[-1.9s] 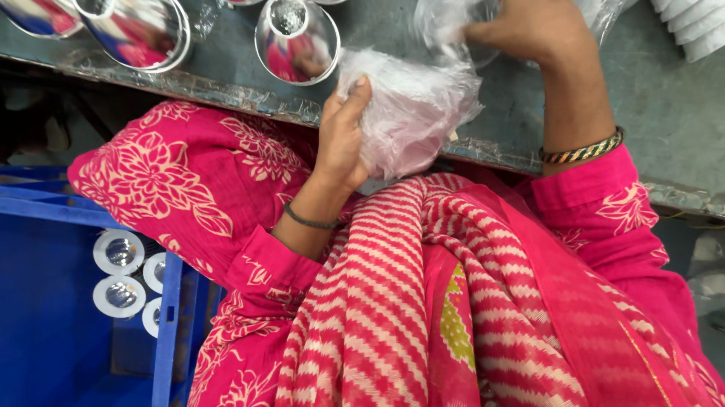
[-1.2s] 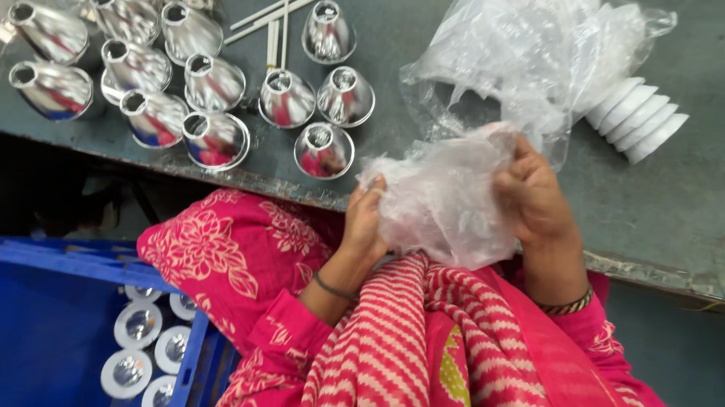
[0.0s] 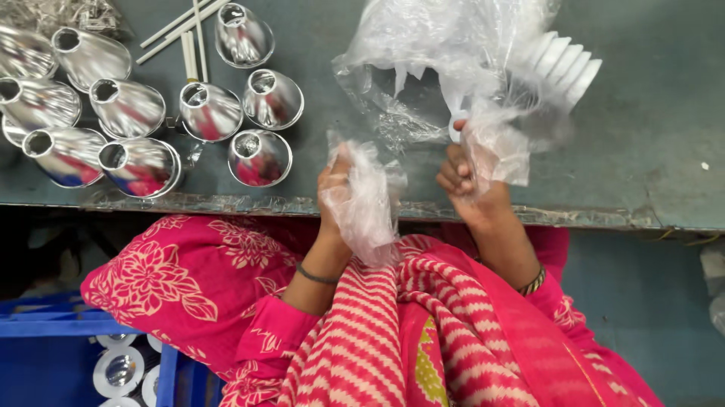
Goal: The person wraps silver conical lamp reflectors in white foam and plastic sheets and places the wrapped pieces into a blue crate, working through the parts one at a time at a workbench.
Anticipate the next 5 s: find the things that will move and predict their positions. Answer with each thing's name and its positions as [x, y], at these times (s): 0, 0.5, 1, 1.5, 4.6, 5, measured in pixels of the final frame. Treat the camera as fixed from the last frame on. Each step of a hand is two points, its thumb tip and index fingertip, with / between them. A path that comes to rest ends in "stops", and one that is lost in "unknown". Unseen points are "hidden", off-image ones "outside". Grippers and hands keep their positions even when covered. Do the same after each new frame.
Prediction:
large clear plastic bag of white wrappers: [447, 51] [447, 51] [441, 23] [392, 33] hidden [472, 62]
thin translucent plastic sheet: [365, 203] [351, 189] [334, 195] [372, 186] [391, 97] [380, 149]
small translucent plastic scrap: [498, 141] [453, 122] [417, 119] hidden hidden hidden
left hand: [342, 155]/[358, 150] [345, 134]/[356, 134] [337, 149]/[345, 147] [363, 132]/[368, 135] [386, 45]/[391, 37] [358, 89]/[368, 74]
right hand: [477, 140]/[461, 129] [452, 111]/[453, 91] [420, 99]/[436, 66] [427, 45]/[423, 41] unknown

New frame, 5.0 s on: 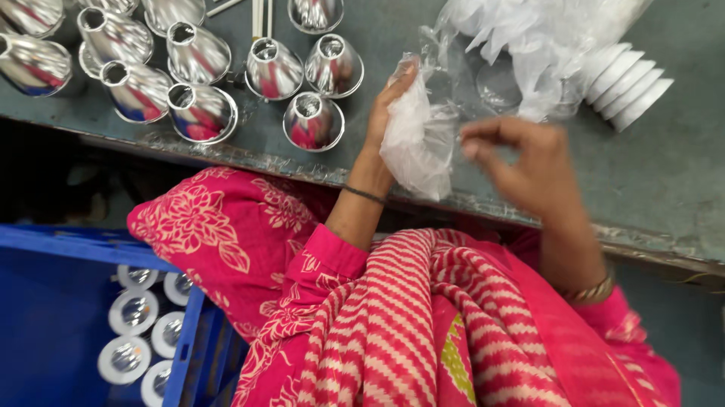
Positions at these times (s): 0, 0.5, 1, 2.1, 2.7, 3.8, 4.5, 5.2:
thin translucent plastic sheet: [419, 136] [479, 152] [510, 147] [480, 154] [480, 158] [463, 179] [476, 176] [450, 158]
clear round plastic lens: hidden hidden hidden [461, 187] [454, 183] hidden hidden [438, 198]
left hand: [409, 73]/[422, 61] [483, 104]/[481, 81] [477, 129]/[464, 91] [428, 134]/[425, 139] [479, 202]/[445, 143] [477, 157]/[457, 148] [499, 159]/[473, 158] [488, 117]/[460, 126]
right hand: [465, 150]/[467, 121] [441, 199]/[470, 141] [508, 155]/[492, 140] [485, 191]/[460, 148] [468, 174]/[462, 157] [501, 175]/[458, 152] [513, 173]/[464, 143] [461, 177]/[443, 150]

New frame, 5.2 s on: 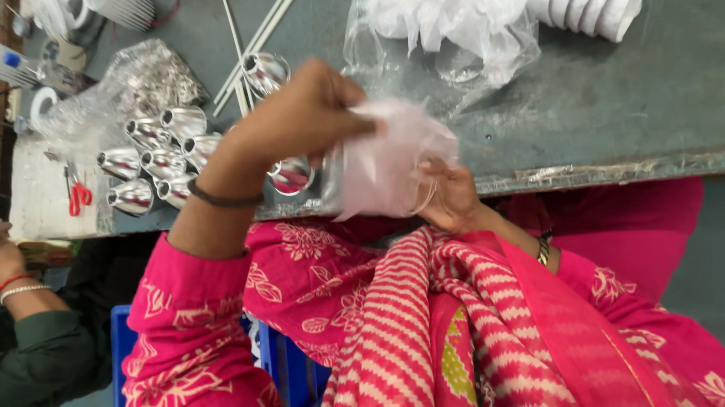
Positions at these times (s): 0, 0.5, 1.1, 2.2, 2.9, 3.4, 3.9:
thin translucent plastic sheet: [387, 156] [379, 140] [407, 152] [358, 158] [440, 169] [410, 127] [527, 145]
clear round plastic lens: [412, 190] [409, 192] [411, 191] [434, 181] [422, 195] [414, 205] [439, 210]
left hand: [377, 117]/[355, 135] [357, 104]/[321, 118] [379, 177]/[366, 141] [346, 142]/[359, 131] [423, 152]/[388, 154] [345, 100]/[332, 98] [472, 174]/[484, 133]
right hand: [425, 164]/[404, 144] [418, 172]/[407, 154] [420, 164]/[415, 143] [439, 159]/[427, 141] [424, 191]/[408, 168] [428, 191]/[412, 165] [453, 197]/[442, 172]

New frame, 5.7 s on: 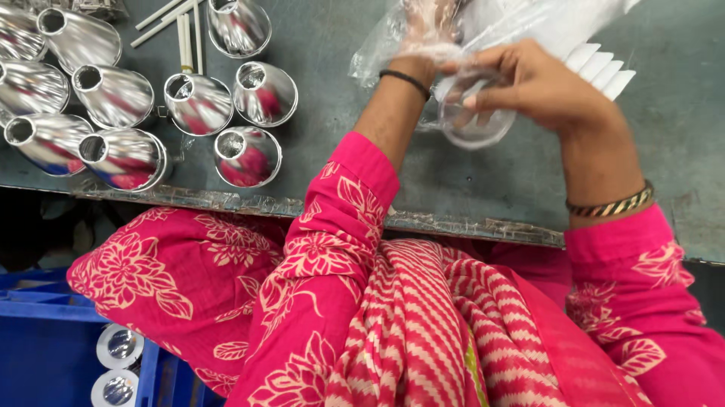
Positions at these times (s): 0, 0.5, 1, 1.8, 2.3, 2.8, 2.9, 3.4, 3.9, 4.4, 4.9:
large clear plastic bag of white wrappers: [487, 34] [458, 32] [482, 26] [465, 51] [458, 86] [438, 154] [436, 152] [432, 113] [421, 122] [430, 123] [422, 115]
clear round plastic lens: [476, 110] [504, 134] [524, 92] [530, 138] [555, 200] [434, 140] [420, 133] [432, 112] [446, 146] [458, 149] [458, 149]
left hand: [465, 3]/[450, 3] [460, 11]/[457, 4] [426, 84]/[445, 67] [435, 146]/[434, 103] [429, 202]/[430, 145] [442, 149]/[419, 84] [454, 113]/[435, 70] [410, 130]/[386, 80] [423, 133]/[401, 85] [389, 175]/[375, 147] [389, 184]/[378, 181]
right hand: [470, 103]/[446, 70] [508, 123]/[479, 77] [533, 79]/[523, 26] [538, 125]/[547, 82] [568, 198]/[601, 155] [403, 87]/[395, 72] [409, 104]/[400, 91] [430, 106]/[428, 80] [448, 138]/[444, 114] [494, 154]/[497, 143] [412, 238]/[405, 220]

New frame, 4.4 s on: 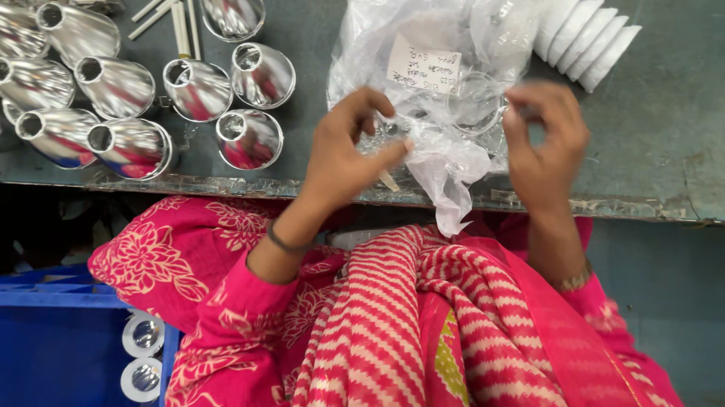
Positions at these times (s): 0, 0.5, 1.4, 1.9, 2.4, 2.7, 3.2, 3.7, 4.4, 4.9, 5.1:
large clear plastic bag of white wrappers: [436, 85] [427, 78] [371, 101] [380, 105] [375, 83] [369, 68] [387, 76] [398, 92] [396, 123] stops
stack of white wrapped cones: [585, 41] [585, 41] [585, 41] [585, 41] [585, 41] [585, 41] [585, 41] [585, 41] [585, 41] [593, 74] [593, 74]
left hand: [397, 141]/[381, 115] [397, 153]/[386, 150] [392, 156]/[384, 166] [370, 125]/[355, 136] [375, 131]/[359, 132] [378, 134]/[360, 135] [398, 184]/[391, 172] [368, 33]/[360, 25] [386, 123]/[382, 105] [342, 121]/[350, 130] [354, 131]/[358, 137]
right hand: [503, 115]/[506, 103] [423, 209]/[415, 190] unknown

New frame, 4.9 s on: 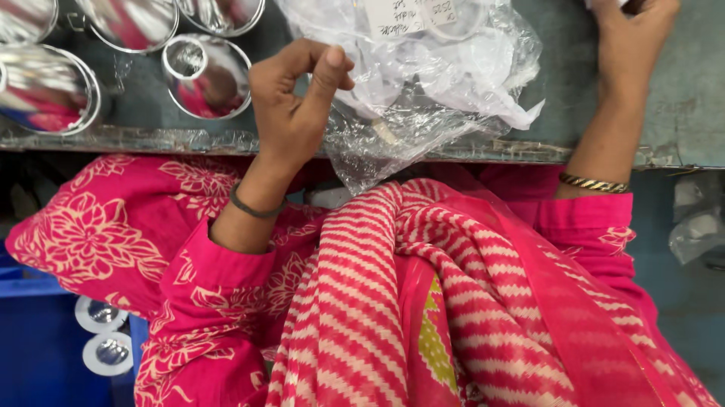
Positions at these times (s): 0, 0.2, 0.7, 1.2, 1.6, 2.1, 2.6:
white wrapped cone: hidden [655, 14] [404, 145] [395, 136] [365, 109] [392, 142] [388, 153]
stack of white wrapped cones: [606, 5] [602, 6] outside stops
left hand: [342, 54]/[348, 67] [358, 67]/[359, 76] [435, 191]/[440, 104] [409, 173]/[420, 100] [345, 81]/[345, 47] [359, 114]/[380, 81] [359, 123]/[386, 101]
right hand: outside outside [382, 197]/[392, 150] [387, 181]/[396, 165] [375, 175]/[400, 178] [414, 153]/[459, 67] [405, 148]/[460, 68]

